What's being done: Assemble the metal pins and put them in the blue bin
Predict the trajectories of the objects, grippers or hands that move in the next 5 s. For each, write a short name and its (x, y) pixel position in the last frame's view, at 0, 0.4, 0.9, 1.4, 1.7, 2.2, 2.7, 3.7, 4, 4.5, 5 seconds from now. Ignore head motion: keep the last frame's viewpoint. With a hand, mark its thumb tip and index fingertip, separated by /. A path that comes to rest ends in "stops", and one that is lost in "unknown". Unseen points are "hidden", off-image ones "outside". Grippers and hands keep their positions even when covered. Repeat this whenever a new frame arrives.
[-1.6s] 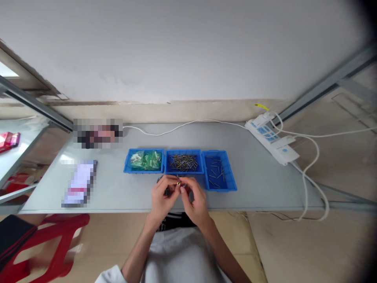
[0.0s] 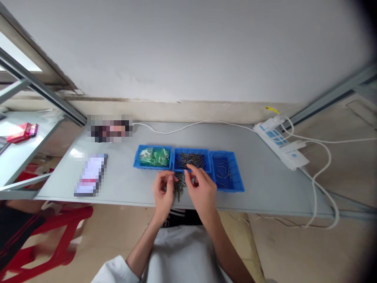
small metal fitting: (173, 177) (175, 176) (179, 176) (185, 180) (186, 179) (186, 180) (186, 181) (174, 175) stops
left hand: (171, 175)/(173, 174) (174, 174)/(176, 175) (178, 175)/(181, 175) (186, 180)/(187, 180) (185, 179)/(184, 179) (185, 179)/(183, 180) (187, 180)/(186, 180) (174, 175)/(176, 175) stops
right hand: (188, 171)/(186, 165) (191, 181)/(190, 180) (192, 181)/(191, 183) (190, 179)/(186, 178) (191, 180)/(187, 179) (192, 181)/(188, 178) (192, 182)/(188, 179) (191, 182)/(190, 178) (190, 180)/(190, 179) (189, 181)/(189, 181) (189, 180)/(188, 183)

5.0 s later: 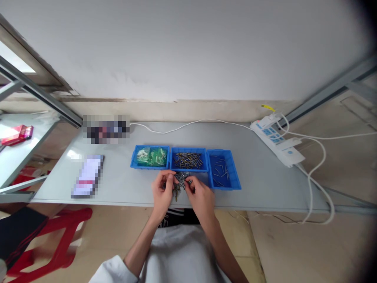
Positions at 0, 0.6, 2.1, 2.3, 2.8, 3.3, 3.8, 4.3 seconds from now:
small metal fitting: (173, 175) (173, 175) (181, 178) (181, 179) (183, 181) (183, 181) (185, 180) (179, 176)
metal pin: (185, 181) (185, 180) (184, 178) (184, 178) (185, 179) (186, 180) (205, 175) hidden
left hand: (172, 174)/(175, 176) (172, 173)/(175, 175) (181, 180)/(181, 180) (181, 181)/(181, 180) (182, 181)/(182, 181) (183, 181)/(184, 180) (183, 180)/(183, 177) (179, 176)/(179, 177)
right hand: (187, 180)/(186, 183) (187, 180)/(186, 183) (187, 181)/(185, 179) (188, 181)/(186, 178) (188, 180)/(184, 177) (187, 182)/(185, 180) (207, 177)/(207, 175) (189, 189)/(186, 187)

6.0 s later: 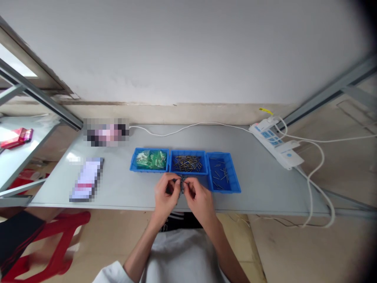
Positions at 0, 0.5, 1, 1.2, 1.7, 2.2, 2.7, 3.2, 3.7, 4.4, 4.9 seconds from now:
metal pin: (183, 182) (183, 181) (184, 180) (186, 180) (186, 179) (186, 179) (184, 181) (186, 164) hidden hidden hidden
left hand: (178, 179)/(179, 180) (184, 184)/(186, 185) (182, 181)/(185, 181) (182, 181)/(184, 182) (183, 181)/(185, 181) (184, 181)/(184, 182) (183, 182)/(185, 182) (172, 176)/(174, 175) stops
right hand: (186, 183)/(184, 184) (185, 182)/(184, 183) (187, 185)/(185, 177) (187, 184)/(185, 178) (187, 183)/(184, 177) (187, 182)/(185, 178) (186, 183)/(184, 180) (187, 168)/(186, 162) (182, 185)/(179, 183) (184, 183)/(181, 184) (185, 183)/(183, 186)

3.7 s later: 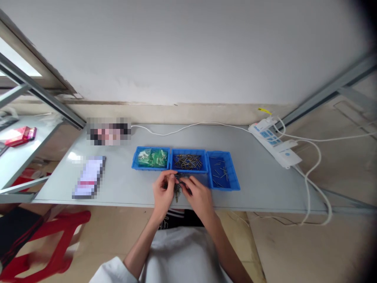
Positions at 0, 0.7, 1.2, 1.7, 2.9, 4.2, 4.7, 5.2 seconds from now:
small metal fitting: (174, 174) (174, 174) (174, 173) (174, 173) (174, 173) (186, 180) (185, 181) (172, 174)
metal pin: hidden hidden hidden (182, 181) (182, 179) (188, 179) (188, 180) (190, 162)
left hand: (174, 174)/(176, 174) (173, 173)/(176, 173) (173, 173)/(176, 173) (173, 172)/(176, 173) (173, 173)/(176, 173) (185, 181)/(185, 182) (185, 181)/(186, 182) (172, 175)/(173, 173)
right hand: (183, 183)/(180, 181) (185, 181)/(181, 182) (186, 181)/(183, 184) (184, 180)/(182, 184) (185, 179)/(183, 181) (189, 181)/(186, 177) (189, 183)/(187, 180) (191, 167)/(190, 164)

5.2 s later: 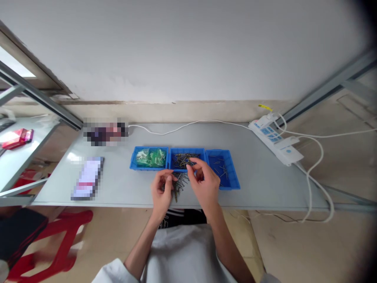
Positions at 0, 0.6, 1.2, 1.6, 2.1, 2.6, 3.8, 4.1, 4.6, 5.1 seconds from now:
small metal fitting: (171, 175) (171, 175) (173, 174) (181, 178) stops
left hand: (170, 176)/(172, 173) (170, 174)/(174, 176) (173, 175)/(176, 175) (182, 178)/(183, 179) (181, 177)/(181, 178) (181, 179)/(180, 180) (183, 179)/(183, 181) stops
right hand: (189, 167)/(189, 164) (183, 181)/(177, 178) (184, 180)/(182, 180) (186, 180)/(185, 179) (187, 179)/(185, 180) (187, 179)/(185, 181) (187, 178)/(184, 180) (187, 178)/(184, 179) (188, 177)/(185, 180) (190, 180)/(186, 181)

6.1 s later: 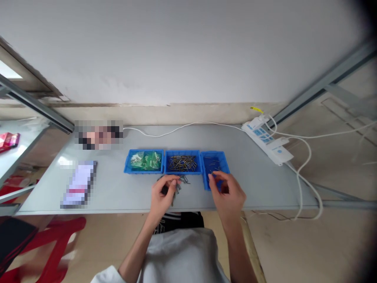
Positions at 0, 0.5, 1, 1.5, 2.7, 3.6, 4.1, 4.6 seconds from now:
right hand: (211, 177)/(212, 176) (185, 187)/(183, 184) (184, 187)/(183, 188) (183, 185)/(181, 187) (185, 184)/(183, 180) (184, 183)/(181, 181) (184, 186)/(182, 179) (192, 184)/(190, 183)

